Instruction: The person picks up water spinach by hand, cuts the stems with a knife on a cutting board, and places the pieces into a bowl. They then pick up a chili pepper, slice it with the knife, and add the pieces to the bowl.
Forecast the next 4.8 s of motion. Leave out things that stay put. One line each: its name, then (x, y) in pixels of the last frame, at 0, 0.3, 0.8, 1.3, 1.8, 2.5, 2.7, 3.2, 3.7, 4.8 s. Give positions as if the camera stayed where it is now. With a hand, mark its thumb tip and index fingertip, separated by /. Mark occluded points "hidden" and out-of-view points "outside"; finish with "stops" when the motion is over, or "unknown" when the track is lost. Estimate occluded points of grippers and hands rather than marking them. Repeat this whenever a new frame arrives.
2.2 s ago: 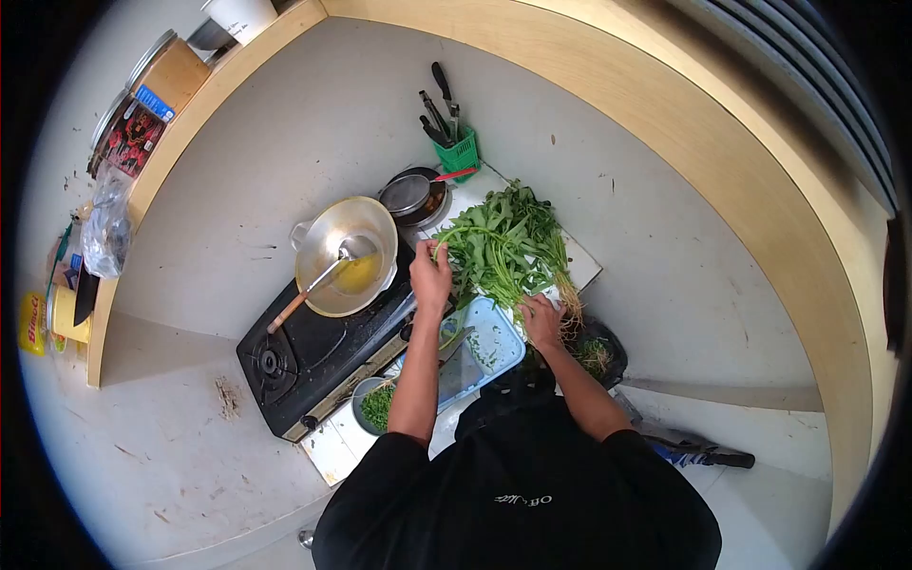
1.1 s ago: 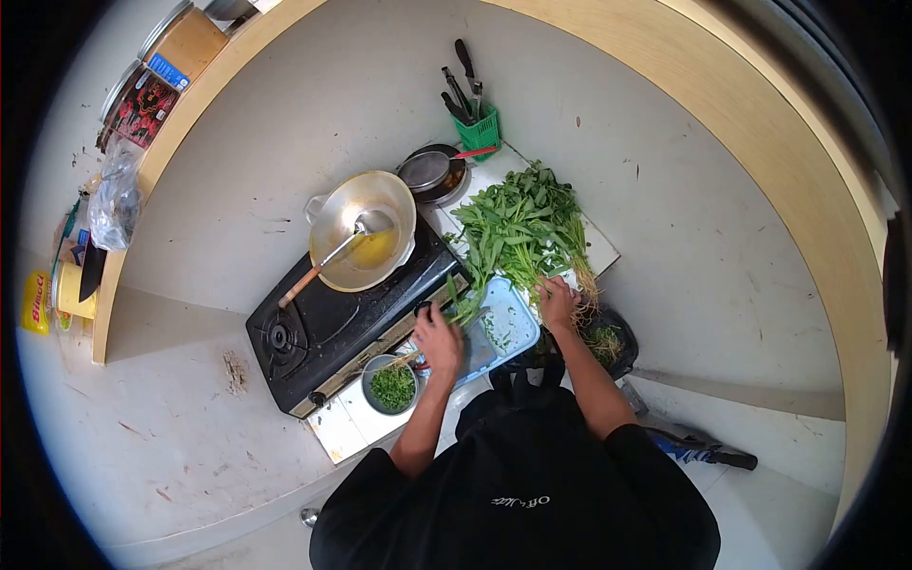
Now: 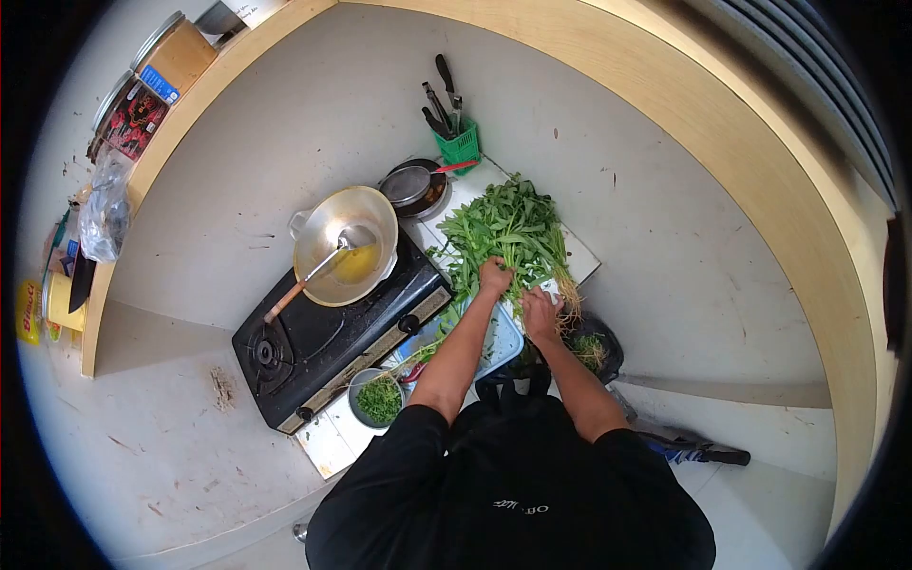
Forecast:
water spinach stalks: (432, 342) (432, 342) (432, 342) (432, 342) (432, 342) (432, 342) (432, 342) (432, 342) (432, 342) (376, 347)
single water spinach stalk: hidden hidden hidden hidden (492, 259) (461, 240) (455, 237) (389, 195) (424, 280) hidden
left hand: (515, 265)/(501, 261) (510, 266)/(501, 268) (506, 258)/(502, 258) (495, 254)/(495, 260) (497, 253)/(499, 252) (447, 217)/(448, 213) (444, 213)/(444, 212) (384, 179)/(382, 176) (425, 281)/(427, 264) (409, 341)/(407, 338)
right hand: (522, 298)/(521, 290) (522, 299)/(523, 290) (521, 300)/(523, 294) (521, 300)/(523, 293) (521, 302)/(523, 292) (521, 305)/(527, 293) (524, 302)/(529, 291) (530, 294)/(534, 283) (537, 281)/(543, 267) (474, 364)/(473, 351)

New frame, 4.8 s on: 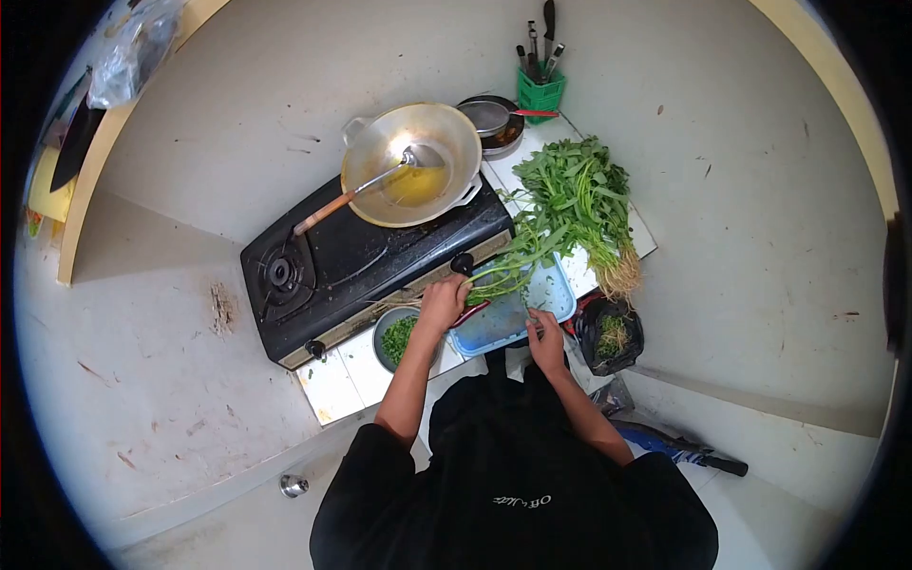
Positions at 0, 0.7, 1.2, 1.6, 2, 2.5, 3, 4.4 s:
water spinach stalks: (499, 274) (458, 270) (448, 273) (483, 288) (504, 283) (503, 270) (330, 309) (407, 319)
red-handled knife: (472, 311) (472, 311) (472, 311) (472, 311) (485, 307) (503, 302) (498, 297) (524, 316)
water spinach roots: hidden hidden hidden hidden hidden hidden (460, 309) (495, 274)
left hand: (467, 282)/(463, 278) (432, 290)/(432, 282) (444, 289)/(449, 282) (469, 296)/(466, 286) (482, 293)/(479, 281) (482, 284)/(476, 277) (391, 303)/(401, 305) (479, 299)/(471, 290)
right hand: (530, 320)/(530, 306) (504, 295)/(493, 288) (485, 304)/(483, 288) (493, 322)/(494, 316) (495, 326)/(495, 319) (491, 313)/(501, 306) (474, 304)/(493, 306) (522, 338)/(530, 329)

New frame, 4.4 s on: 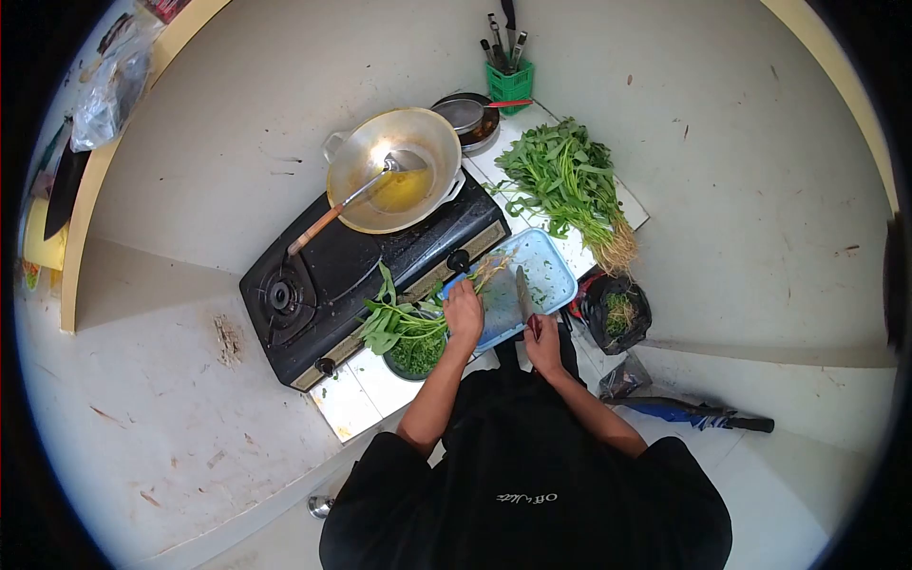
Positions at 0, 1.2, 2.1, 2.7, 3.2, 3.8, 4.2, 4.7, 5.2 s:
red-handled knife: (526, 302) (540, 289) (535, 305) (533, 300) (527, 296) (525, 294) (527, 308) (521, 310) (515, 307)
water spinach roots: (492, 266) (505, 261) (511, 270) (516, 268) (518, 271) (521, 274) stops
left hand: (480, 293)/(470, 285) (497, 274)/(493, 271) (501, 283)/(498, 279) (502, 283)/(500, 279) unknown

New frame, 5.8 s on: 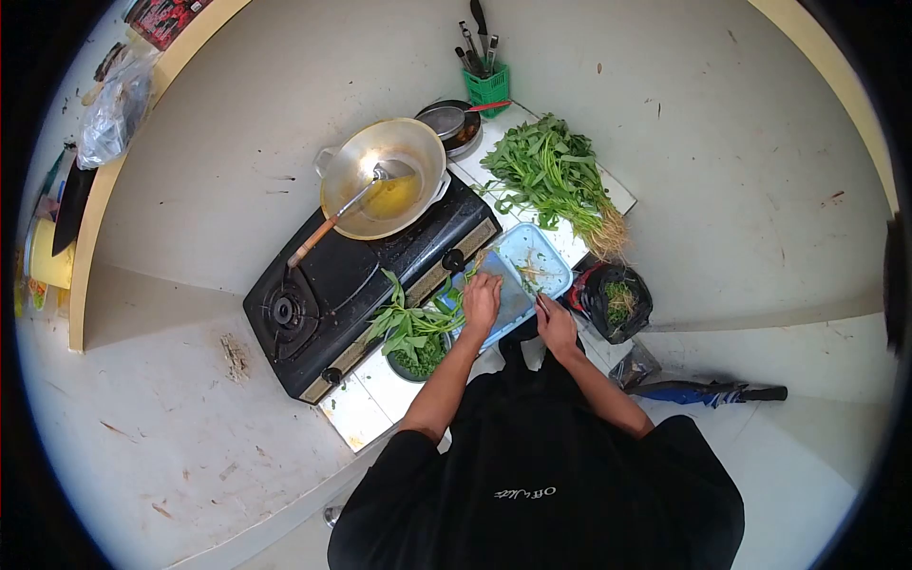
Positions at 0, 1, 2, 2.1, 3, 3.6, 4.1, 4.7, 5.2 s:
red-handled knife: (529, 288) (521, 300) (514, 294) (514, 293) (506, 287) (502, 285) (502, 286) (519, 287) (563, 286)
left hand: (500, 280)/(498, 275) (474, 271)/(472, 268) (472, 286)/(471, 283) (473, 286)/(472, 282) (476, 274)/(474, 272) (476, 274)/(476, 271) (478, 274)/(476, 272) (475, 277)/(469, 277) (488, 260)/(483, 257)
right hand: (539, 303)/(542, 291) (527, 309)/(527, 295) (521, 302)/(519, 290) (519, 301)/(518, 289) (516, 294)/(514, 284) (509, 291)/(508, 280) (511, 296)/(511, 285) (527, 304)/(531, 293) (570, 309)/(574, 299)

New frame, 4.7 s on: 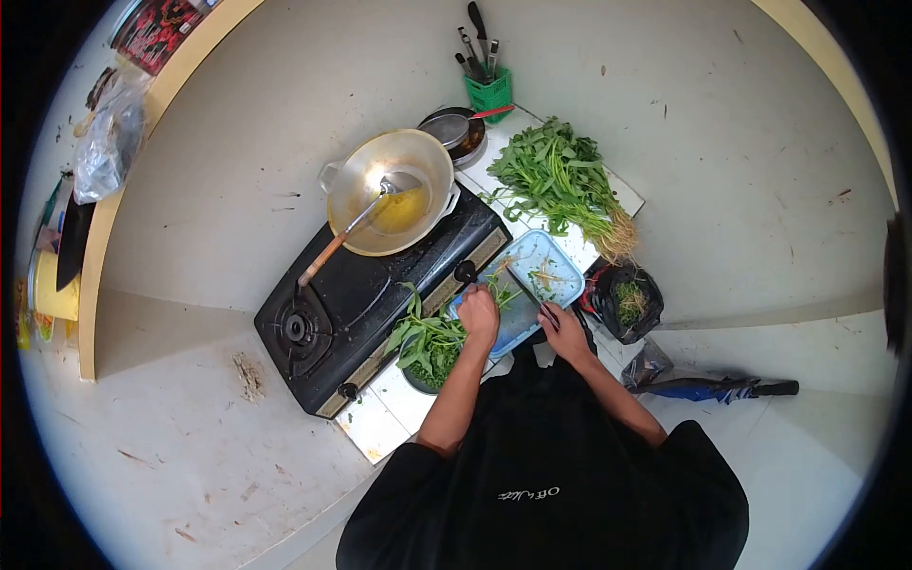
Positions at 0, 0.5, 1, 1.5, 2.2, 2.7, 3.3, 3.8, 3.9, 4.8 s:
red-handled knife: (533, 296) (600, 287) (669, 289) (691, 295) (740, 306) (738, 302) (610, 275) (450, 315) (438, 315) (451, 310)
water spinach roots: (542, 278) (542, 278) (540, 264) (536, 262) (654, 277) (631, 298) (631, 298) (631, 298) (631, 298) hidden
left hand: (488, 287)/(482, 288) (500, 270)/(495, 267) (557, 274)/(544, 269) (551, 261)/(543, 261) (674, 276)/(673, 268) (644, 277)/(639, 281) (558, 319)/(560, 305) (493, 343)/(486, 327) (484, 346)/(479, 333) (496, 345)/(488, 336)
right hand: (542, 313)/(545, 301) (584, 317)/(588, 305) (635, 315)/(637, 305) (655, 324)/(656, 318) (701, 335)/(698, 327) (701, 331)/(696, 326) (597, 304)/(597, 290) (489, 319)/(484, 310) (499, 303)/(487, 292) (477, 285)/(472, 285)

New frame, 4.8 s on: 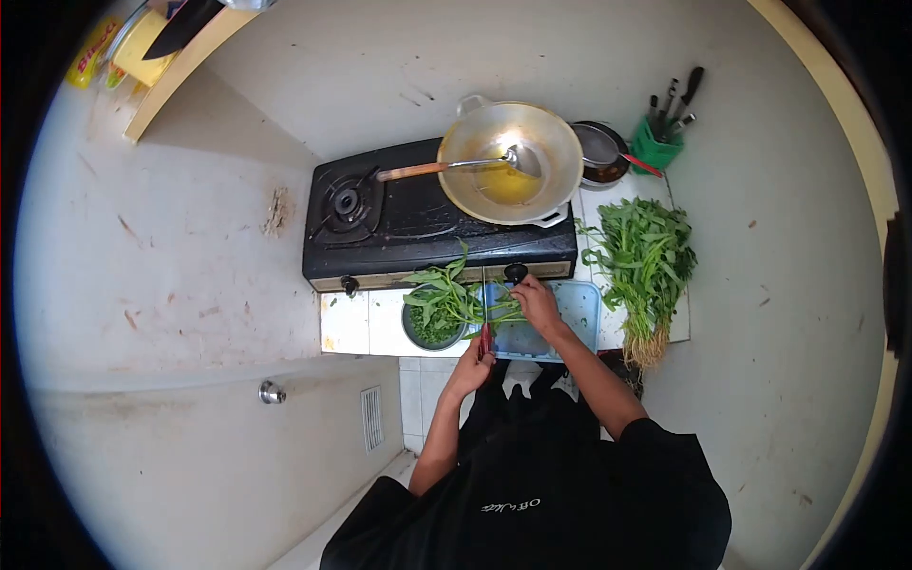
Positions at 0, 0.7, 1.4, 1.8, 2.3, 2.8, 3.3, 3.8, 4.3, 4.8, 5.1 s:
single water spinach stalk: hidden hidden hidden hidden hidden hidden hidden (581, 316) (609, 320) stops
red-handled knife: (484, 321) (488, 320) (460, 328) (475, 355) (514, 344) (514, 339) (502, 348) stops
left hand: (491, 351)/(491, 337) (478, 356)/(479, 341) (463, 358)/(467, 344) (470, 383)/(472, 373) (502, 352)/(500, 341) (503, 328)/(491, 319) (468, 301)/(468, 297) (537, 323)/(540, 316) (597, 324)/(599, 324) (573, 293)/(571, 300) (579, 305)/(571, 309)
right hand: (517, 292)/(513, 289) (523, 320)/(514, 306) (512, 316)/(513, 307) (505, 299)/(507, 293) (508, 294)/(505, 287) (475, 284)/(476, 277) (502, 285)/(499, 281) (580, 330)/(572, 327) (604, 338)/(594, 337) stops

